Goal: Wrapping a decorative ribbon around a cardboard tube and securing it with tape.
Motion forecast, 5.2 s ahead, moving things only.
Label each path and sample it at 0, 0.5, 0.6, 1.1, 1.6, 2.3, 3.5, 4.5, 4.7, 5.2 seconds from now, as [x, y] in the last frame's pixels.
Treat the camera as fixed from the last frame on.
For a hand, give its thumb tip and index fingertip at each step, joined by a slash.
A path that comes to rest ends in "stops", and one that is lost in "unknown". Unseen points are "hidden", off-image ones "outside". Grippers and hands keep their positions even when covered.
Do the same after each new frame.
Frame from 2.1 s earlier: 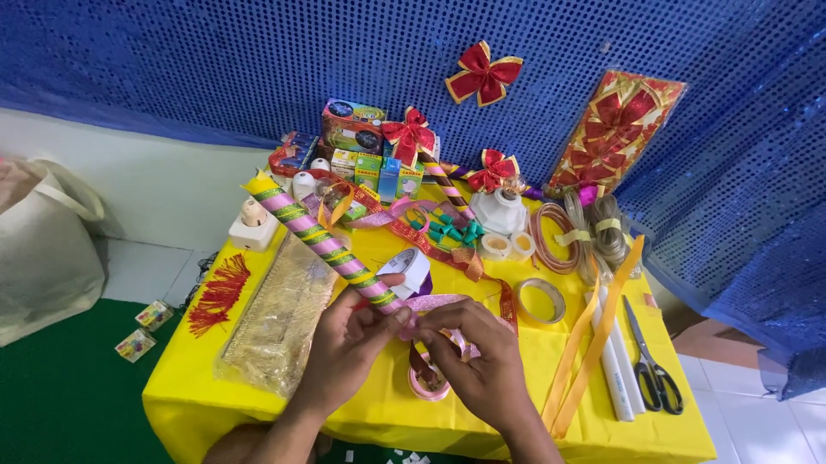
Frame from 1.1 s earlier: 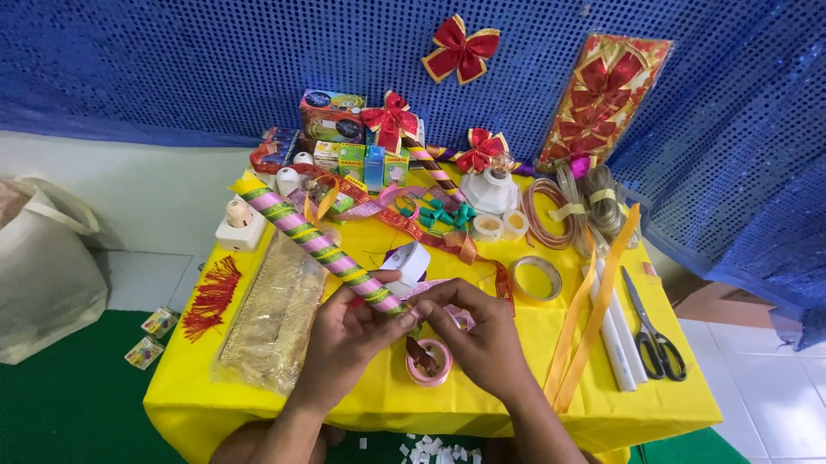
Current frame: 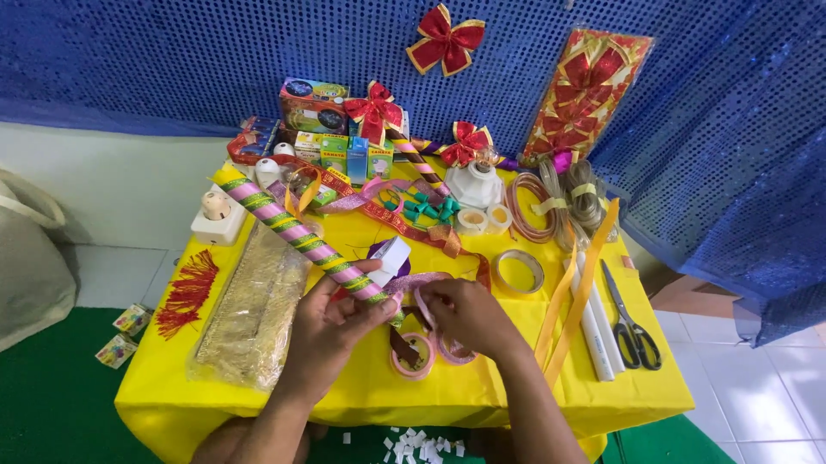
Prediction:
right hand: [426, 297]/[417, 297] [420, 304]/[420, 306] [419, 300]/[423, 305] [423, 289]/[422, 283] [425, 303]/[420, 301] [419, 298]/[418, 297] [429, 300]/[417, 284] [454, 295]/[444, 266] [464, 294]/[450, 268] [470, 272]/[472, 251]

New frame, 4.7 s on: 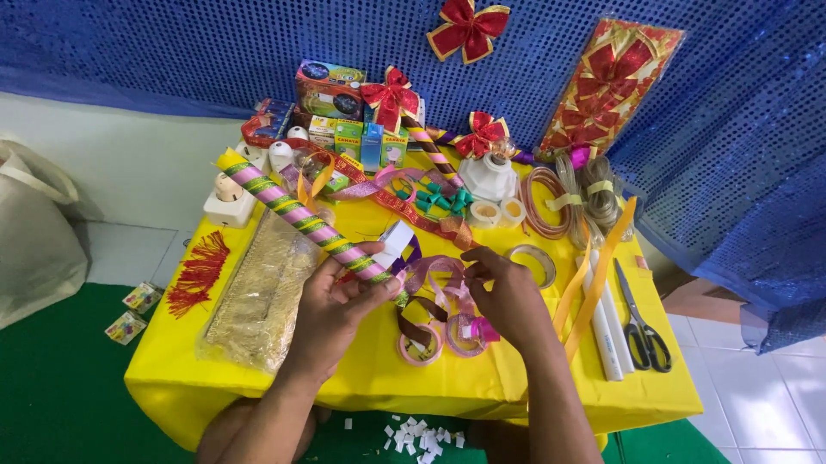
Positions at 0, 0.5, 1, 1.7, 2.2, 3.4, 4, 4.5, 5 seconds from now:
pink, yellow and green ribbon-wrapped tube: [312, 228] [317, 229] [321, 232] [323, 231] [320, 230] [330, 230] [335, 235] [339, 233] [342, 231]
white double-sided tape roll: [392, 244] [395, 245] [403, 246] [411, 247] [406, 246] [411, 252] stops
small metal cutter blade: hidden [460, 254] [459, 261] [430, 273] [418, 288] stops
left hand: [398, 286]/[381, 252] [400, 289]/[383, 253] [398, 294]/[390, 252] [405, 301]/[399, 260] [403, 300]/[397, 256] [414, 307]/[404, 266] [412, 304]/[403, 265] [415, 307]/[408, 267] [417, 304]/[410, 264]
right hand: [473, 286]/[460, 259] [481, 264]/[484, 243] [461, 278]/[466, 237] [435, 286]/[424, 269] [419, 293]/[424, 291] [426, 289]/[419, 291] [430, 286]/[423, 266] [420, 285]/[412, 271] [420, 283]/[415, 272]

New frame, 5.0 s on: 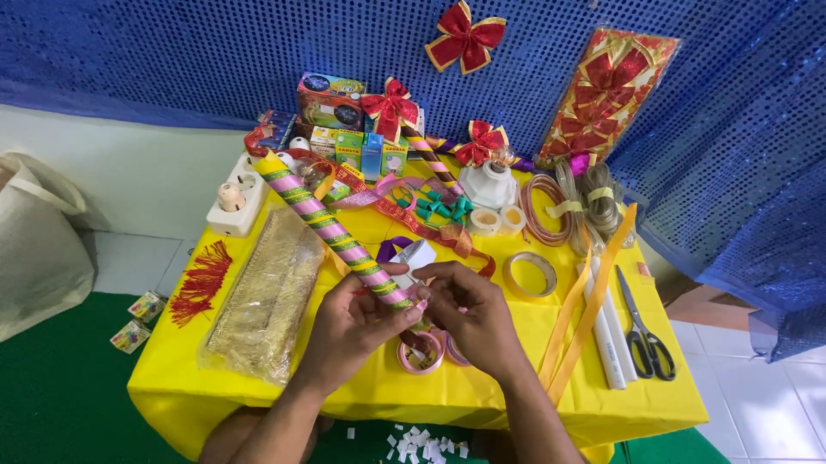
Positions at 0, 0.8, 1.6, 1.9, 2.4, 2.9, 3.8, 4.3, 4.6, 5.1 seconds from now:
right hand: [420, 291]/[414, 280] [420, 296]/[418, 302] [427, 296]/[421, 304] [426, 298]/[422, 304] [427, 299]/[422, 304] [426, 295]/[420, 301] [422, 290]/[417, 295] stops

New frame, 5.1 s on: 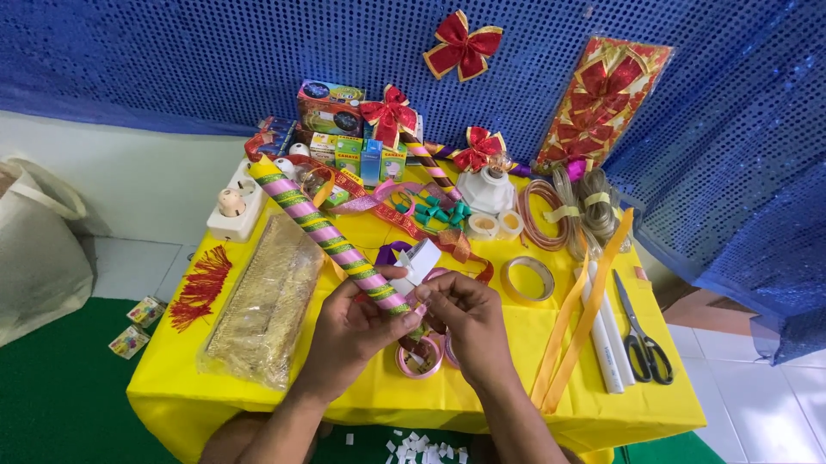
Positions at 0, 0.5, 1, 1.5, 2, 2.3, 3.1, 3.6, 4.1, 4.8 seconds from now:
pink, yellow and green ribbon-wrapped tube: [338, 245] [339, 245] [338, 245] [334, 245] [331, 244] [333, 244] [330, 245] [319, 241] [350, 237] [342, 246]
white double-sided tape roll: [417, 263] [416, 263] [414, 260] [407, 260] [405, 258] [409, 259] [407, 260] [397, 258] [418, 253] [401, 263]
small metal cutter blade: [417, 296] [415, 298] [415, 297] [414, 296] [416, 291] [414, 294] [416, 295] [484, 238] [497, 238] [456, 267]
left hand: [414, 319]/[409, 277] [413, 319]/[408, 278] [415, 320]/[408, 279] [410, 318]/[403, 274] [407, 317]/[399, 275] [411, 319]/[403, 278] [409, 316]/[400, 274] [399, 311]/[389, 269] [433, 298]/[410, 262] [419, 299]/[398, 265]
right hand: [423, 290]/[416, 295] [422, 288]/[415, 293] [421, 288]/[416, 296] [418, 298]/[409, 296] [421, 299]/[414, 299] [423, 291]/[414, 296] [421, 287]/[415, 295] [485, 258]/[476, 258] [497, 255]/[492, 253] [469, 292]/[465, 276]

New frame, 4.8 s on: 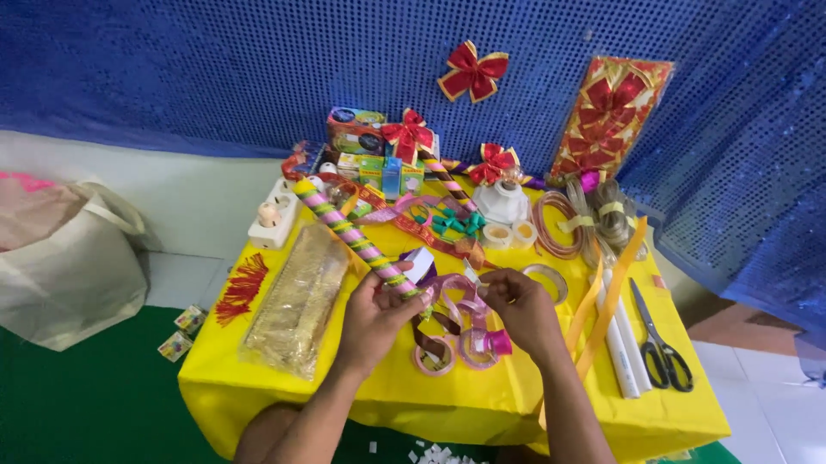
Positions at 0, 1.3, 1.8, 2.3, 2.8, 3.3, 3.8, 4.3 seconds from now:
pink, yellow and green ribbon-wrapped tube: [364, 250] [380, 255] [385, 250] [379, 249] [374, 247] [373, 248] stops
white double-sided tape roll: [417, 266] [447, 280] [444, 272] [459, 259] [507, 261] [561, 277] [549, 275] [552, 275]
small metal cutter blade: [471, 273] [447, 272] [433, 282] [436, 262] [499, 247] [512, 264] [505, 266] [499, 268]
left hand: [433, 298]/[415, 268] [433, 320]/[430, 275] [433, 318]/[434, 272] [429, 319]/[428, 270] [426, 316]/[426, 267] stops
right hand: [483, 297]/[480, 282] [455, 287]/[449, 292] [443, 286]/[439, 286] [445, 281]/[448, 284] [507, 269]/[502, 270] [522, 274]/[526, 278] [515, 280]/[519, 276] [505, 281]/[511, 280]

